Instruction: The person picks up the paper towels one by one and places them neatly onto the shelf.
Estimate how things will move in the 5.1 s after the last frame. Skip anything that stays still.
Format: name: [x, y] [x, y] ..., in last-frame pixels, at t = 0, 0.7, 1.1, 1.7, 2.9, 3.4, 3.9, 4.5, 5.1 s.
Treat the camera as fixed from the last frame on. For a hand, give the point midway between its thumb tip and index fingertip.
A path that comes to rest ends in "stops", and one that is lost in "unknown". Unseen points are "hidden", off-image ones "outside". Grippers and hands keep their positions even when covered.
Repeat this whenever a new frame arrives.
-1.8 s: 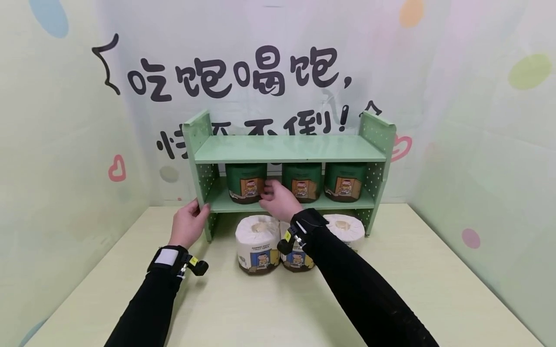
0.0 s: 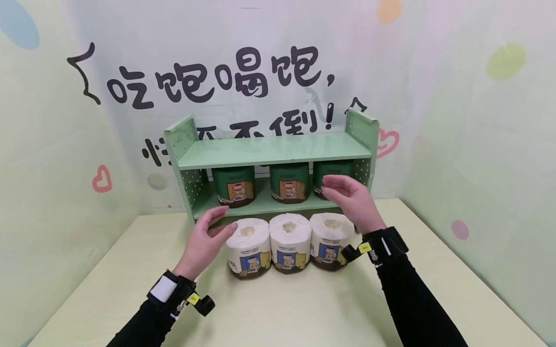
white wrapped paper roll: [248, 249] [248, 249] [247, 249] [247, 248] [242, 250] [237, 243] [240, 240] [256, 220] [274, 173]
left hand: [223, 215] [232, 231] [232, 236] [235, 242] [229, 239] [222, 231] [225, 228] [240, 207] [257, 161]
right hand: [317, 184] [365, 179] [351, 190] stops

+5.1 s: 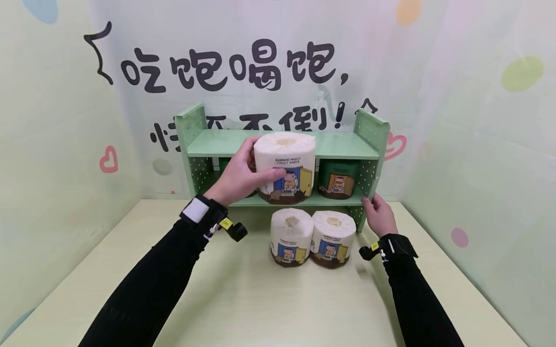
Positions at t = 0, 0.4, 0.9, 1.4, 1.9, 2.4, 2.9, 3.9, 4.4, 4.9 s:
white wrapped paper roll: [285, 169] [291, 153] [295, 142] [298, 138] [301, 133] [309, 129] [327, 127] [337, 125] stops
left hand: [269, 155] [274, 137] [278, 129] [282, 127] [284, 125] [291, 126] [306, 125] [323, 123] [308, 137] [285, 171]

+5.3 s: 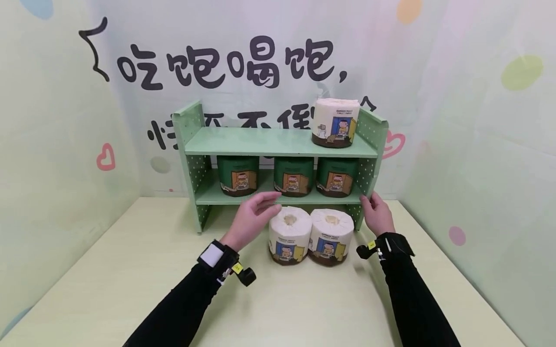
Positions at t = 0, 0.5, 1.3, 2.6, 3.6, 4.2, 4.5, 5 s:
white wrapped paper roll: [289, 236] [289, 236] [290, 237] [288, 239] [284, 234] [283, 215] [284, 198] [288, 166]
left hand: [273, 199] [268, 212] [273, 226] [276, 233] [270, 223] [268, 202] [267, 182] [272, 150]

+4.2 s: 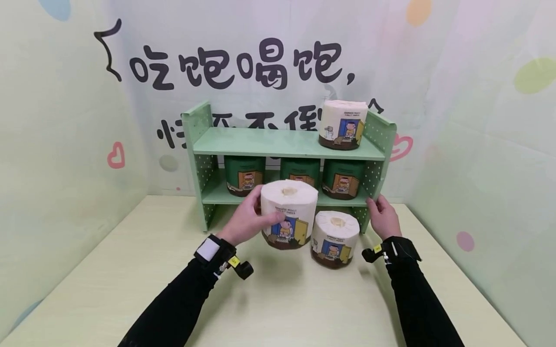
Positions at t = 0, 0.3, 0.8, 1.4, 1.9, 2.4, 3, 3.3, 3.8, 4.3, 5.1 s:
white wrapped paper roll: [288, 215] [290, 198] [295, 166] [292, 138] [294, 135] [294, 129] [293, 125] stops
left hand: [273, 202] [273, 182] [279, 150] [278, 125] [277, 123] [280, 120] [275, 119] [276, 118] [277, 118] [276, 120] [289, 173]

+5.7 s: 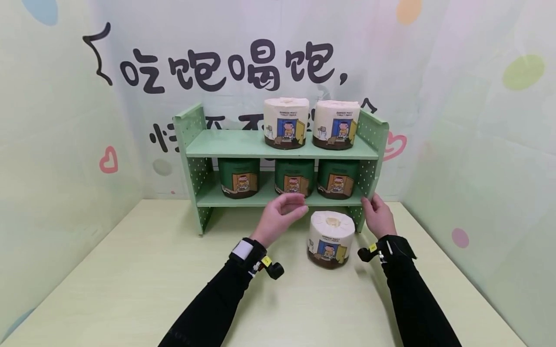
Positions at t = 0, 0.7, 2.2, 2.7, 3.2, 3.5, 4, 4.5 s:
white wrapped paper roll: [330, 239] [330, 239] [324, 242] [324, 244] [321, 241] [321, 239] [316, 230] [289, 205]
left hand: [298, 203] [310, 225] [313, 234] [313, 234] [311, 229] [310, 226] [305, 215] [277, 187]

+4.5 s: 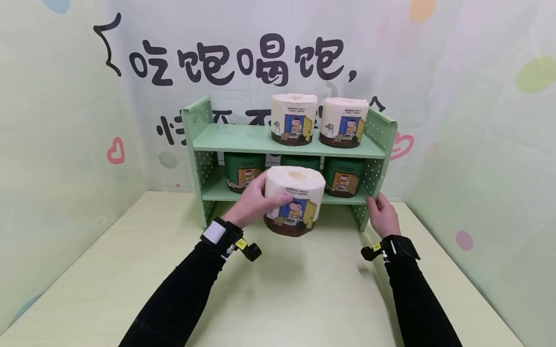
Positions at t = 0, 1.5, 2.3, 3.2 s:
white wrapped paper roll: [294, 201] [236, 127] [237, 121] [240, 118]
left hand: [283, 184] [222, 111] stops

